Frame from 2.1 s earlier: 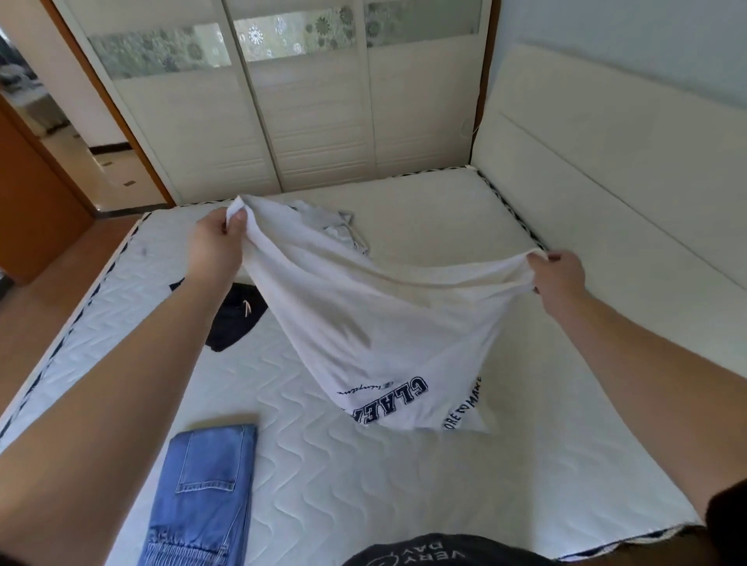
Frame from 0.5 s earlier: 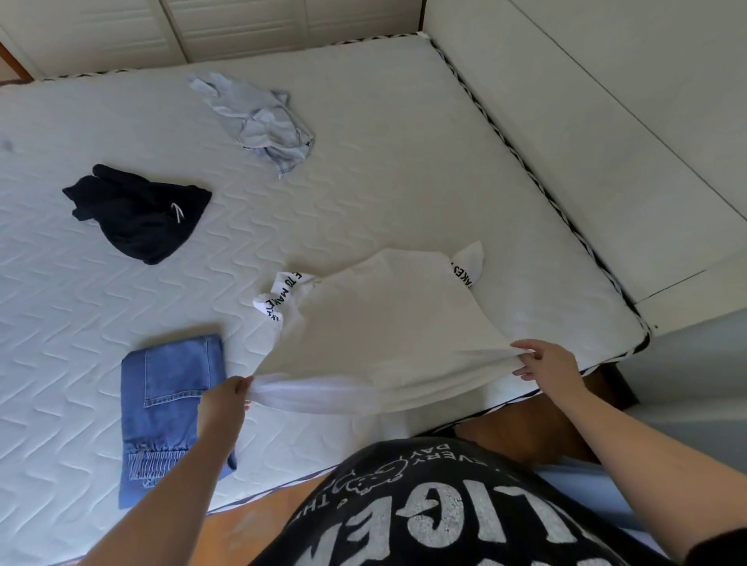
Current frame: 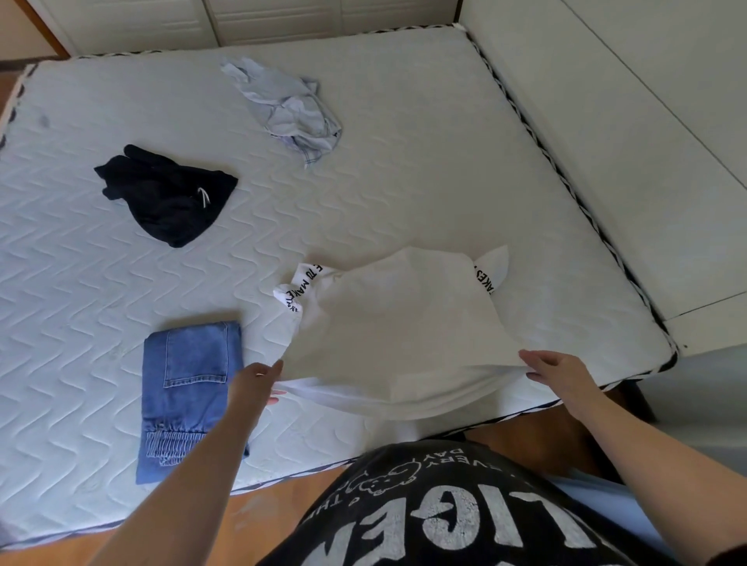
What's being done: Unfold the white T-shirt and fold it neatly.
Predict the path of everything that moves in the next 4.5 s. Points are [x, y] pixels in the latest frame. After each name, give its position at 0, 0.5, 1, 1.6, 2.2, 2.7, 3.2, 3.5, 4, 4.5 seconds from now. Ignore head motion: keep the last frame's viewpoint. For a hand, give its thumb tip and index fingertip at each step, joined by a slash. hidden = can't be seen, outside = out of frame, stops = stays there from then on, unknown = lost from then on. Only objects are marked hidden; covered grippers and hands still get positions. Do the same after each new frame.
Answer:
white T-shirt with black lettering: [394, 333] [406, 327] [406, 202] outside [407, 233] [409, 287] [416, 308] stops
left hand: [281, 363]/[276, 378] [292, 363]/[295, 377] [265, 127]/[273, 130] outside [316, 306]/[319, 309] [324, 409]/[318, 415] [334, 442]/[323, 451] [338, 449]/[327, 454] [381, 348]/[373, 332] [360, 287]/[352, 273]
right hand: [519, 354]/[519, 354] [524, 366]/[528, 373] [529, 112]/[522, 119] outside [536, 272]/[532, 274] [541, 363]/[543, 367] [549, 389]/[557, 392] [555, 394]/[562, 395] [466, 340]/[472, 316] [400, 291]/[402, 273]

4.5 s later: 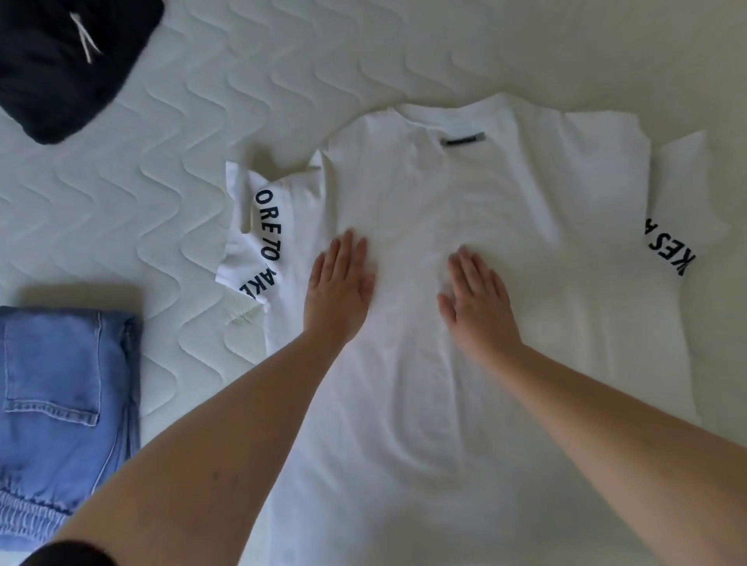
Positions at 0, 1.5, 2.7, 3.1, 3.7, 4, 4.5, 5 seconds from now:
white T-shirt with black lettering: [473, 344] [435, 283] [408, 295] [413, 300] [411, 302] [417, 303] [417, 282] [436, 279]
left hand: [365, 277]/[356, 242] [301, 191]/[297, 173] [201, 252]/[214, 254] [244, 263]/[224, 259] [229, 303]/[213, 310] [218, 295]/[213, 298] [269, 194]/[241, 166] [279, 188]/[270, 157]
right hand: [444, 295]/[457, 256] [358, 186]/[343, 151] [365, 181]/[348, 147] stops

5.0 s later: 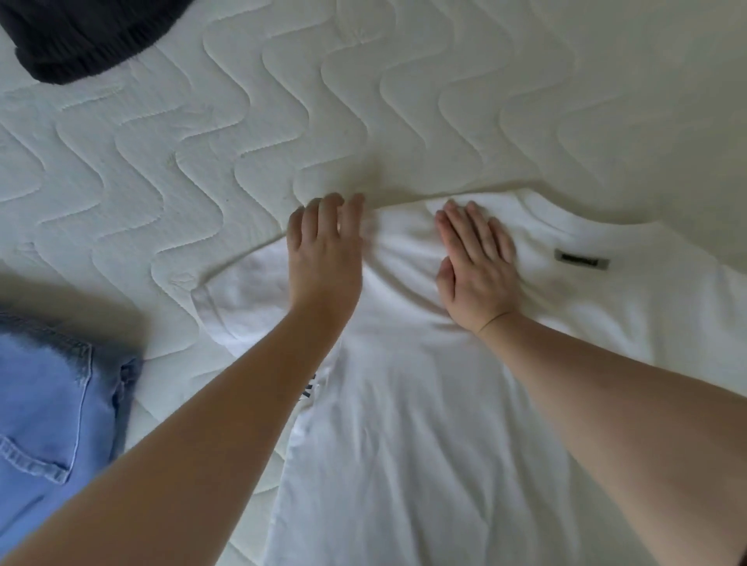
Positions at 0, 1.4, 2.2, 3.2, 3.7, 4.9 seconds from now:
white T-shirt with black lettering: [519, 443] [518, 474] [593, 473] [583, 475] [602, 496] [563, 494]
left hand: [349, 243]/[350, 201] [680, 406]/[698, 361] [686, 383]/[695, 331] [681, 388]/[704, 345] [683, 388]/[702, 342] outside
right hand: [449, 258]/[448, 211] [693, 424]/[712, 387] outside outside [720, 440]/outside outside

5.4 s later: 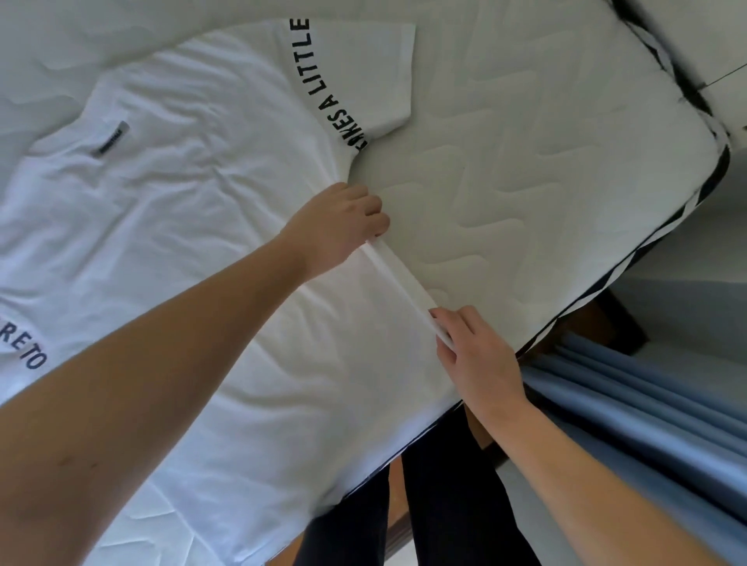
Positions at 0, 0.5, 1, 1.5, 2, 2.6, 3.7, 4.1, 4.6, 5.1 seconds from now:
white T-shirt with black lettering: [228, 292] [213, 296] [208, 300] [212, 323] [221, 284] [184, 275] [203, 280] [213, 297] [205, 305] [204, 311]
left hand: [352, 227]/[366, 231] [289, 282]/[311, 282] [314, 279]/[295, 255] [259, 218]/[256, 199] [214, 56]/[225, 67] [194, 98]/[171, 98] [173, 47]/[166, 54] [173, 161]/[147, 175] [133, 177]/[110, 167] [105, 210]/[101, 218]
right hand: [447, 343]/[438, 317] [383, 386]/[382, 361] [401, 338]/[401, 337] [335, 142]/[337, 157] [280, 101]/[284, 90] [178, 229]/[158, 202] [266, 149]/[276, 156] [256, 148]/[278, 158] [254, 227]/[243, 205] [269, 291]/[253, 259]

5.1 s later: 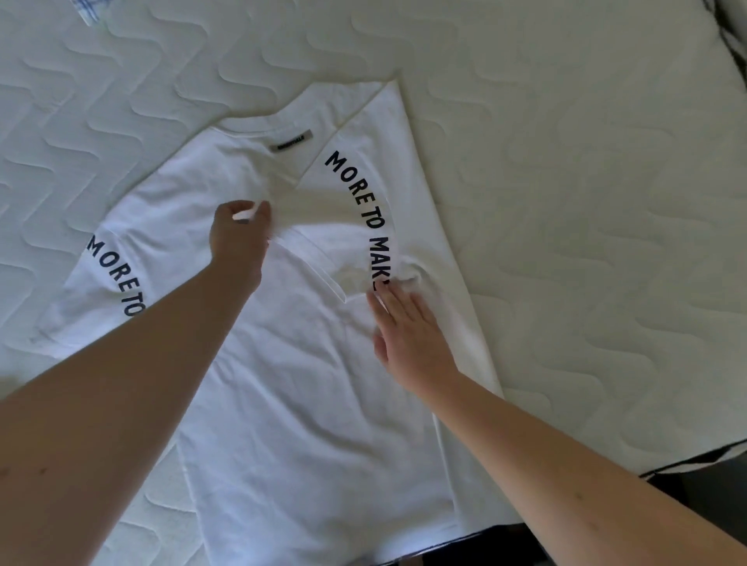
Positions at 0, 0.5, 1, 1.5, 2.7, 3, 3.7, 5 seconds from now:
white T-shirt with black lettering: [313, 327] [310, 327] [312, 333] [317, 332] [317, 312] [317, 313] [313, 310] [324, 332]
left hand: [269, 202]/[257, 206] [358, 282]/[335, 283] [336, 305]/[339, 290] [342, 219]/[340, 196] [396, 99]/[384, 103] [383, 92]/[386, 92] [325, 169]/[299, 153] [442, 418]/[446, 416]
right hand: [379, 332]/[374, 294] [424, 356]/[433, 354] [433, 347]/[439, 338] [432, 251]/[444, 239] [408, 173]/[419, 187] [407, 178]/[418, 184] [405, 206]/[434, 209] [492, 412]/[507, 428]

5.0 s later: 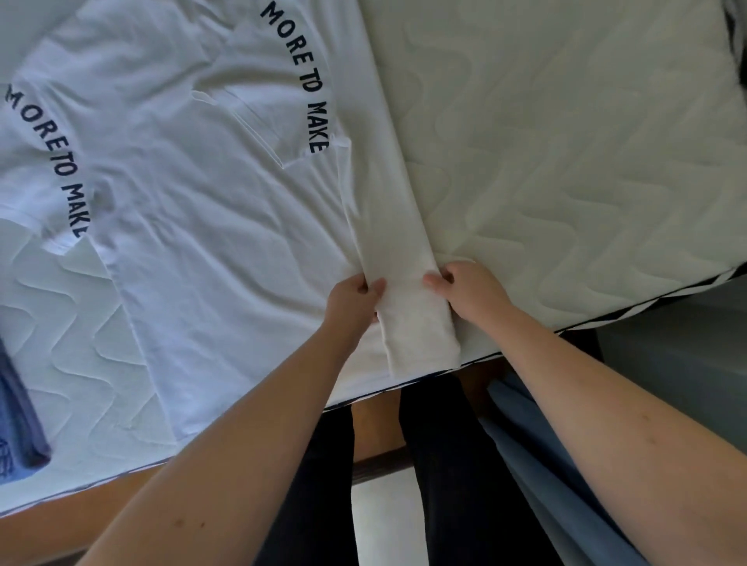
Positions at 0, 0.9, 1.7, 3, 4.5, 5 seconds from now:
white T-shirt with black lettering: [263, 193] [256, 198] [247, 198] [236, 172] [242, 181] [242, 180]
left hand: [379, 282]/[384, 283] [405, 352]/[402, 357] [349, 283]/[356, 298] [302, 71]/[312, 45] [282, 145]/[282, 132] [304, 97]/[289, 102]
right hand: [424, 275]/[438, 291] [450, 339]/[458, 335] [408, 241]/[407, 240] outside/[328, 5] [341, 114]/[362, 108] [350, 130]/[368, 142]

